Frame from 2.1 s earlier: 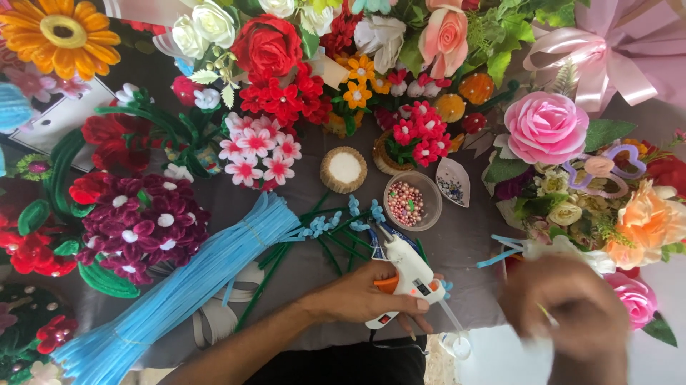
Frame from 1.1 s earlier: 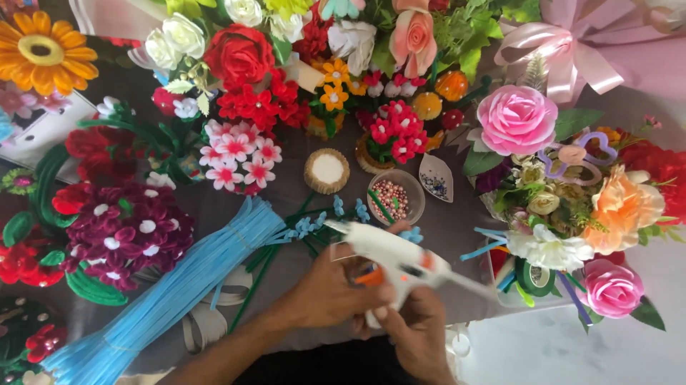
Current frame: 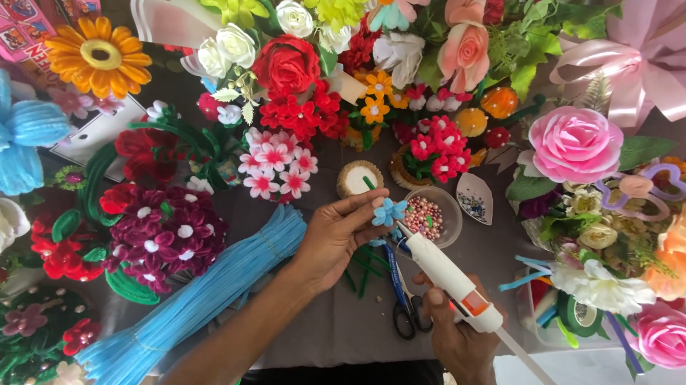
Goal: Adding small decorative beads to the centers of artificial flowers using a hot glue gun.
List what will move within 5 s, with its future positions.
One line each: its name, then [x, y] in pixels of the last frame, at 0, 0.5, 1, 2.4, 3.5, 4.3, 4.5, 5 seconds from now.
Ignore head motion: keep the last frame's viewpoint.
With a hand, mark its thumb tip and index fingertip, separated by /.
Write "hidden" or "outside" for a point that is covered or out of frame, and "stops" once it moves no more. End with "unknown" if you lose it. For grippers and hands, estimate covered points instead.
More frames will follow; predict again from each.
white hot glue gun: [450, 280] [439, 271] stops
right hand: [434, 288]/[431, 273] [419, 278]/[419, 269] [417, 278]/[426, 277] [421, 289]/[464, 271] [419, 274]/[418, 283] [422, 272]/[418, 290] [422, 275]/[421, 290] [422, 271]/[416, 297]

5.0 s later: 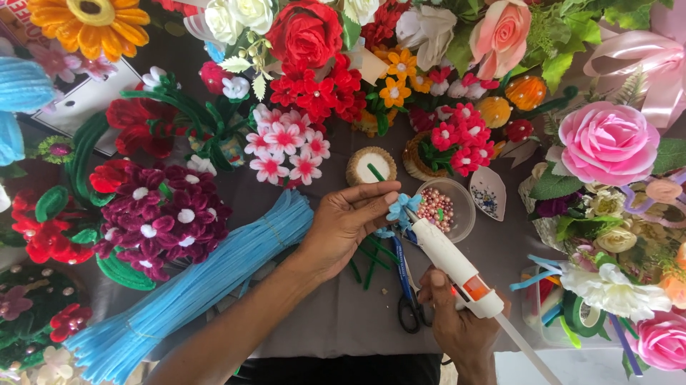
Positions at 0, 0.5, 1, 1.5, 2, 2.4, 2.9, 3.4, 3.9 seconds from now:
white hot glue gun: [456, 267] [457, 268] [458, 269] [459, 267] [464, 269] [480, 274] [465, 280] [438, 288] [434, 285]
right hand: [436, 269]/[427, 295] [435, 273]/[429, 291] [433, 276]/[434, 301] [435, 276]/[437, 292] [442, 275]/[436, 302] [470, 285]/[452, 286] [457, 293]/[445, 312] [432, 295]/[442, 327] [437, 298]/[467, 321]

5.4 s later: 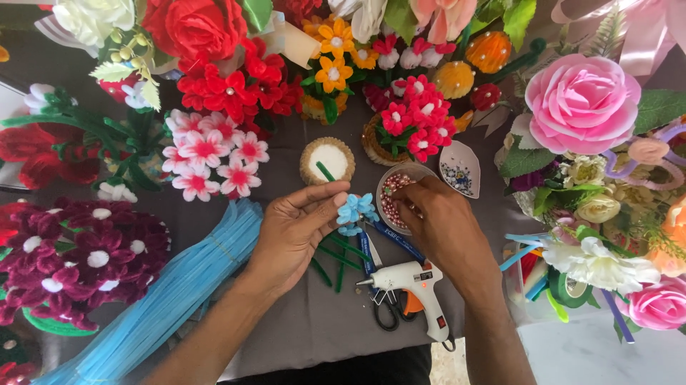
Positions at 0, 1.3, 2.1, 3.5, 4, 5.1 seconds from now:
right hand: [401, 204]/[394, 198] [411, 194]/[400, 188] [418, 214]/[419, 214] [425, 223]/[432, 227] [414, 214]/[421, 215] [355, 229]/[364, 218]

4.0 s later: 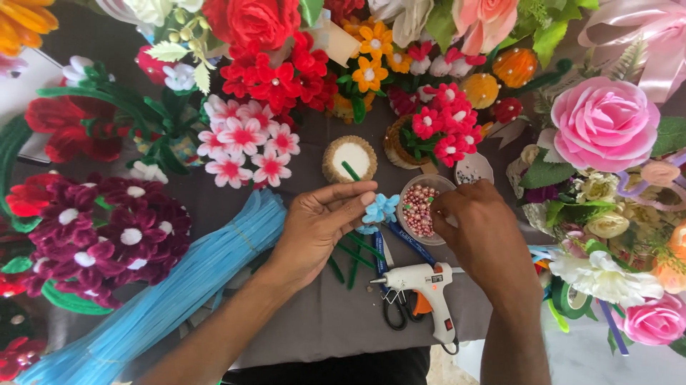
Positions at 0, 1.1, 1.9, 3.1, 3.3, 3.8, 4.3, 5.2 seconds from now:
left hand: [367, 197]/[372, 182] [374, 206]/[380, 189] stops
right hand: [432, 218]/[439, 219] [383, 226]/[394, 217] [387, 225]/[395, 216] [389, 220]/[392, 218] [387, 219]/[391, 216] [394, 223]/[406, 203] [384, 221]/[392, 202] [384, 218]/[391, 204]

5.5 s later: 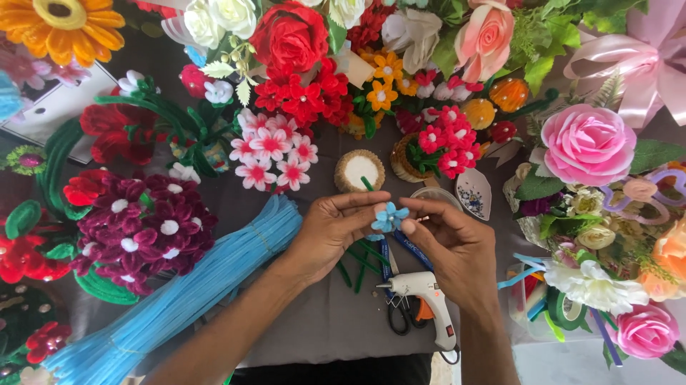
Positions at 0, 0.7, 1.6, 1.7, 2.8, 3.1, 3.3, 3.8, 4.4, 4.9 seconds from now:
white hot glue gun: [416, 286] [416, 286] [416, 286] [416, 286] [416, 286] [416, 286] [416, 286] [425, 286] [430, 330] [477, 289]
blue pipe-cleaner flower with green stem: [390, 217] [389, 215] [406, 191] [410, 180] [364, 167] stops
small pearl bead: [390, 218] [390, 215] hidden hidden hidden [367, 170] stops
left hand: [381, 209]/[387, 192] [382, 207]/[389, 191] [365, 187]/[372, 180] [374, 200]/[376, 179] [359, 217]/[355, 213] [360, 216]/[359, 212] [369, 214]/[371, 203] [371, 217]/[373, 195] [379, 220]/[384, 202] [388, 231]/[394, 212]
right hand: [399, 223]/[401, 203] [392, 223]/[396, 203] [420, 202]/[423, 188] [422, 189]/[425, 174] [377, 171]/[372, 157] [408, 224]/[417, 211] [427, 303]/[444, 293] [432, 324]/[441, 302] [436, 365]/[440, 322] [453, 296]/[447, 279]

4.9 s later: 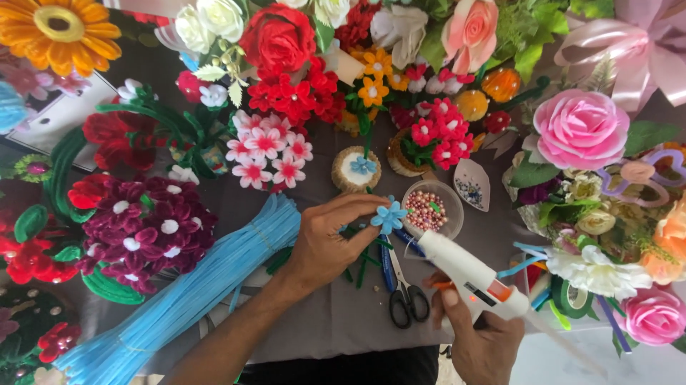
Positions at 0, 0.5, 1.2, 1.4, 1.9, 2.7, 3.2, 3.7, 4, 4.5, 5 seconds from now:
white hot glue gun: [469, 274] [446, 268] [445, 270] [445, 270] [445, 269] [446, 269] [444, 271] [470, 262] [485, 262] [413, 280] [410, 279]
blue pipe-cleaner flower with green stem: [388, 217] [387, 215] [387, 216] [388, 216] [387, 216] [387, 216] [388, 217] [377, 208] [378, 209] [378, 201] [386, 207]
left hand: [383, 223]/[388, 204] [383, 225]/[388, 204] [384, 226]/[388, 205] [384, 227]/[387, 205] [384, 227]/[388, 205] [384, 227]/[388, 205] [386, 228]/[389, 205] [379, 220]/[381, 199] [380, 218]/[382, 199] [374, 211]/[374, 193] [378, 216]/[380, 199]
right hand: [452, 286]/[445, 270] [435, 281]/[429, 274] [430, 285]/[442, 272] [430, 285]/[442, 274] [430, 283]/[438, 275] [431, 283]/[435, 282] [429, 287]/[440, 277] [471, 275]/[443, 279] [488, 277]/[448, 295] [408, 291]/[416, 331] [417, 290]/[444, 314]

